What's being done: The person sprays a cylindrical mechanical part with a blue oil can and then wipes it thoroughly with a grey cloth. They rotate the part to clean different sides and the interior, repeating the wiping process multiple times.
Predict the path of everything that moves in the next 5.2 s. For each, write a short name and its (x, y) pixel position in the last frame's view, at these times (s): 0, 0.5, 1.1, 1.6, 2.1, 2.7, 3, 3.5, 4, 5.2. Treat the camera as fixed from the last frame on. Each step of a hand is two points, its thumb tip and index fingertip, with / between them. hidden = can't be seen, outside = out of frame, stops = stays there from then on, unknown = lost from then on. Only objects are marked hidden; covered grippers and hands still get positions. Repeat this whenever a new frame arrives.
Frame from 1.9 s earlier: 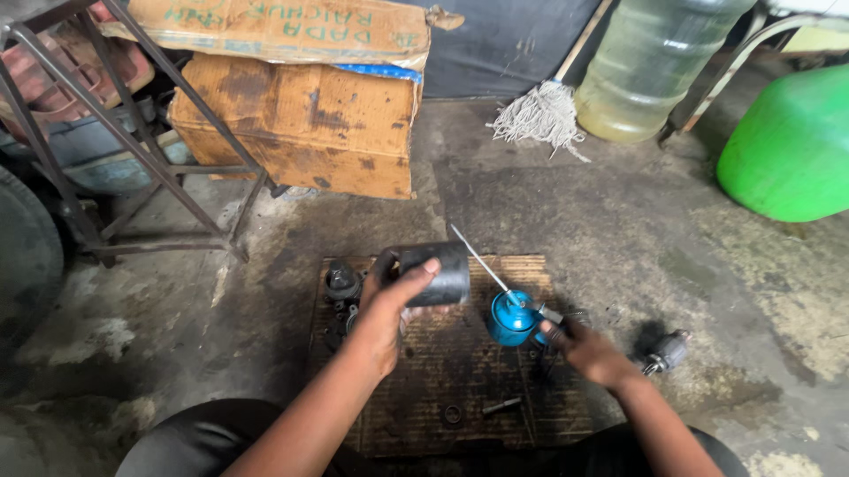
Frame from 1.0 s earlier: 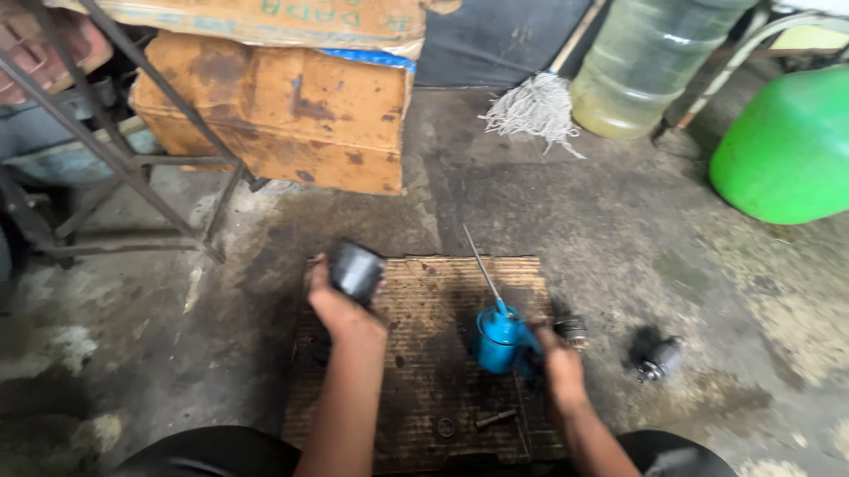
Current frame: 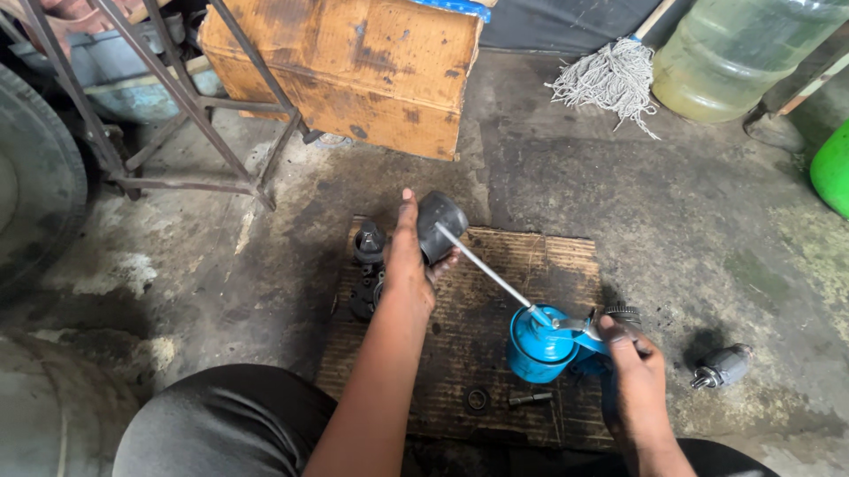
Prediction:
dark metal cylindrical housing: (439, 225) (436, 227) (436, 228) (433, 226) (433, 226) (438, 232) (442, 234) (438, 214) (439, 215) (591, 269)
blue oil can with long spout: (541, 344) (533, 346) (532, 343) (534, 342) (532, 343) (545, 335) (532, 306) (522, 322) (575, 359) (575, 359)
left hand: (405, 191)/(438, 218) (398, 196)/(433, 223) (400, 198)/(435, 227) (399, 197)/(433, 222) (402, 202)/(433, 225) (410, 205)/(436, 223) (418, 212)/(444, 226) (408, 204)/(428, 198) (411, 204)/(430, 198) (556, 247)/(576, 245)
right hand: (609, 322)/(595, 326) (605, 326)/(597, 330) (608, 318)/(596, 320) (609, 317)/(602, 325) (606, 314)/(596, 321) (626, 311)/(614, 315) (594, 297)/(578, 297) (557, 327)/(563, 334) (501, 465)/(503, 420) (586, 345)/(576, 275)

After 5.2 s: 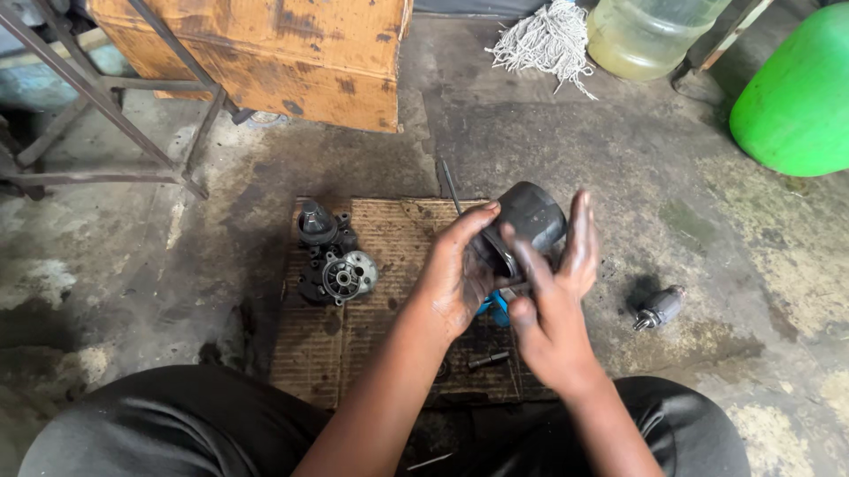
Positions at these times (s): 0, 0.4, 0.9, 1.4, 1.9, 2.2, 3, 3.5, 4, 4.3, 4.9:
dark metal cylindrical housing: (525, 225) (529, 231) (526, 245) (526, 239) (519, 243) (517, 244) (547, 260) (536, 259) (536, 261) (537, 261) (506, 246)
left hand: (489, 206)/(511, 203) (493, 213)/(520, 211) (497, 219)/(530, 223) (485, 222)/(519, 222) (479, 223)/(522, 220) (473, 223)/(513, 221) (520, 249)/(531, 225) (513, 257)/(524, 219) (517, 261)/(510, 220) (513, 258)/(503, 226) (471, 241)/(488, 239)
right hand: (520, 297)/(509, 231) (524, 299)/(521, 240) (546, 291)/(575, 231) (498, 331)/(502, 270) (521, 346)/(523, 269) (497, 355)/(504, 282) (530, 331)/(540, 263) (550, 309)/(559, 248) (577, 296)/(577, 236) (538, 312)/(556, 253) (521, 331)/(511, 284)

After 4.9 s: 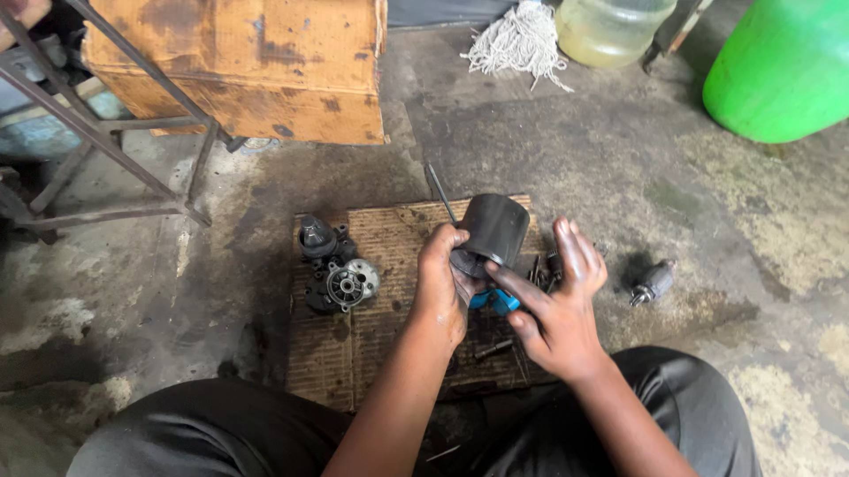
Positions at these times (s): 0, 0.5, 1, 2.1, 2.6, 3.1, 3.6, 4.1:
dark metal cylindrical housing: (491, 235) (436, 213) (402, 176) (385, 173) (395, 183) (378, 176) (406, 181) (483, 221)
blue oil can with long spout: (490, 299) (490, 299) (463, 281) (504, 260) (500, 259) (500, 241) (480, 261) (480, 261)
left hand: (458, 232)/(474, 230) (399, 215)/(422, 205) (364, 190)/(388, 171) (379, 178)/(368, 156) (391, 187)/(380, 167) (387, 184)/(340, 154) (404, 191)/(368, 167) (482, 228)/(444, 200)
right hand: (510, 309)/(497, 268) (498, 275)/(518, 246) (520, 260)/(511, 290) (593, 261)/(587, 286) (588, 261)/(583, 279) (578, 238)/(573, 246) (526, 245)/(550, 212) (506, 258)/(500, 202)

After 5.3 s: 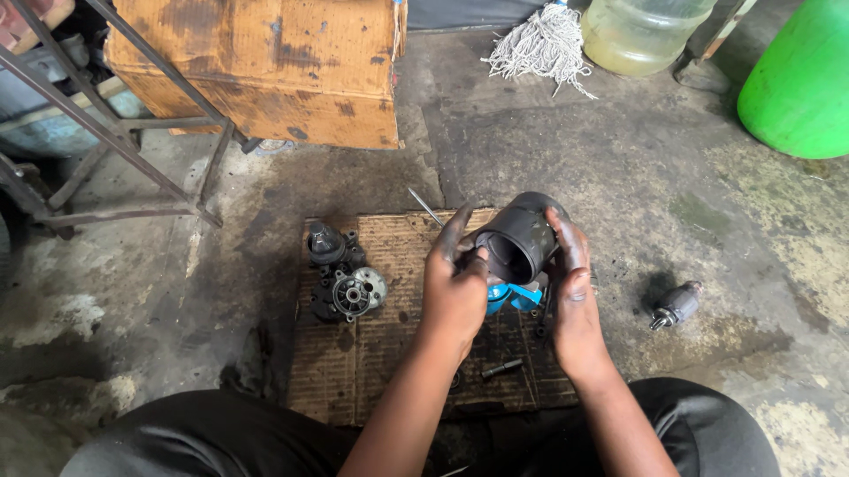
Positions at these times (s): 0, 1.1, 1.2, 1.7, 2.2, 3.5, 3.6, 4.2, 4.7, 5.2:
dark metal cylindrical housing: (521, 237) (495, 241) (500, 239) (514, 241) (523, 245) (562, 264) (563, 269) (570, 263) (549, 241) (552, 237)
left hand: (485, 253)/(471, 206) (461, 248)/(463, 227) (461, 247)/(457, 219) (469, 250)/(479, 185) (480, 249)/(490, 190) (520, 228)/(526, 261) (523, 225)/(529, 269) (563, 271)/(547, 240) (568, 267)/(520, 226) (530, 252)/(507, 237)
right hand: (581, 278)/(551, 214) (513, 302)/(511, 243) (507, 312)/(505, 247) (556, 302)/(544, 222) (562, 307)/(548, 224) (679, 257)/(596, 230) (679, 256)/(595, 234) (724, 243)/(625, 193) (610, 285)/(565, 216) (584, 292)/(572, 222)

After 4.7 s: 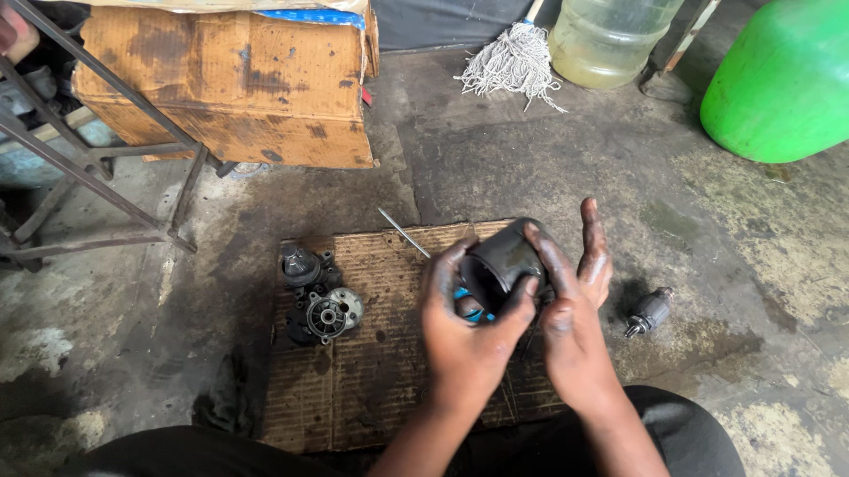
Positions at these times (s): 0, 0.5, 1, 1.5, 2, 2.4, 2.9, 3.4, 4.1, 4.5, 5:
dark metal cylindrical housing: (508, 262) (512, 258) (530, 256) (533, 260) (511, 257) (499, 256) (518, 271) (520, 260) (540, 264) (528, 275) (523, 268)
left hand: (528, 288)/(480, 248) (490, 274)/(470, 258) (465, 263)/(485, 250) (477, 267)/(524, 263) (471, 258)/(507, 234) (460, 254)/(497, 242) (474, 263)/(507, 251) (529, 293)/(509, 236) (522, 287)/(509, 222) (478, 286)/(504, 272) (483, 280)/(506, 257)
right hand: (562, 307)/(523, 237) (539, 314)/(529, 242) (507, 307)/(530, 244) (514, 322)/(574, 230) (535, 321)/(514, 258) (523, 319)/(517, 249) (536, 338)/(545, 264) (557, 332)/(551, 250) (526, 320)/(562, 247) (521, 331)/(549, 253) (528, 314)/(523, 242)

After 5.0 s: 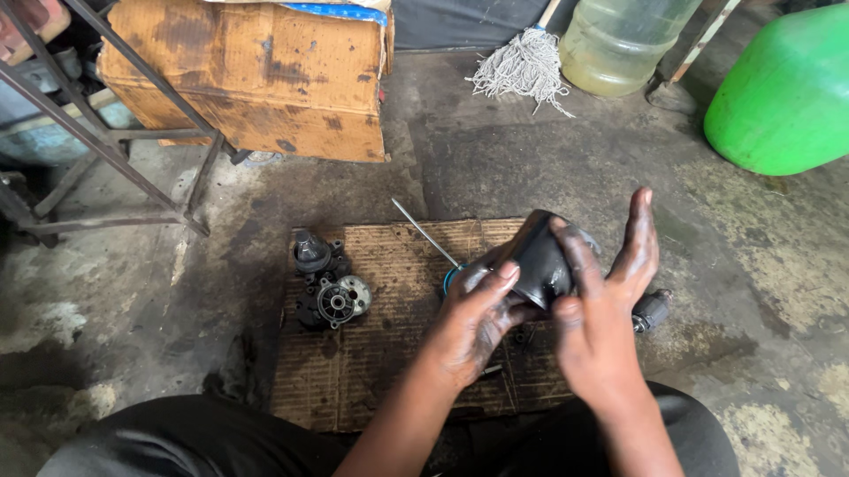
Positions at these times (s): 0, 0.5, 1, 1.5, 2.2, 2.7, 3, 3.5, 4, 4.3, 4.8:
dark metal cylindrical housing: (545, 258) (547, 258) (522, 262) (456, 212) (454, 210) (461, 226) (467, 238) (466, 236) (488, 284) (493, 305) hidden
grey cloth: hidden hidden hidden hidden hidden (639, 361) (595, 265) (550, 325) (476, 334) (522, 339) (561, 426)
left hand: (509, 267)/(528, 249) (504, 271)/(524, 251) (476, 261)/(510, 252) (412, 222)/(441, 199) (405, 217)/(440, 199) (397, 212)/(463, 216) (417, 215)/(472, 225) (423, 212)/(466, 221) (466, 258)/(491, 258) (502, 258)/(508, 262) (620, 285)/(555, 245)
right hand: (556, 296)/(550, 231) (523, 335)/(522, 260) (540, 321)/(576, 240) (507, 417)/(496, 337) (636, 404)/(626, 366) (687, 347)/(674, 325) (652, 255)/(649, 247) (621, 262)/(603, 242) (485, 352)/(473, 284) (521, 336)/(537, 267) (564, 302)/(507, 290)

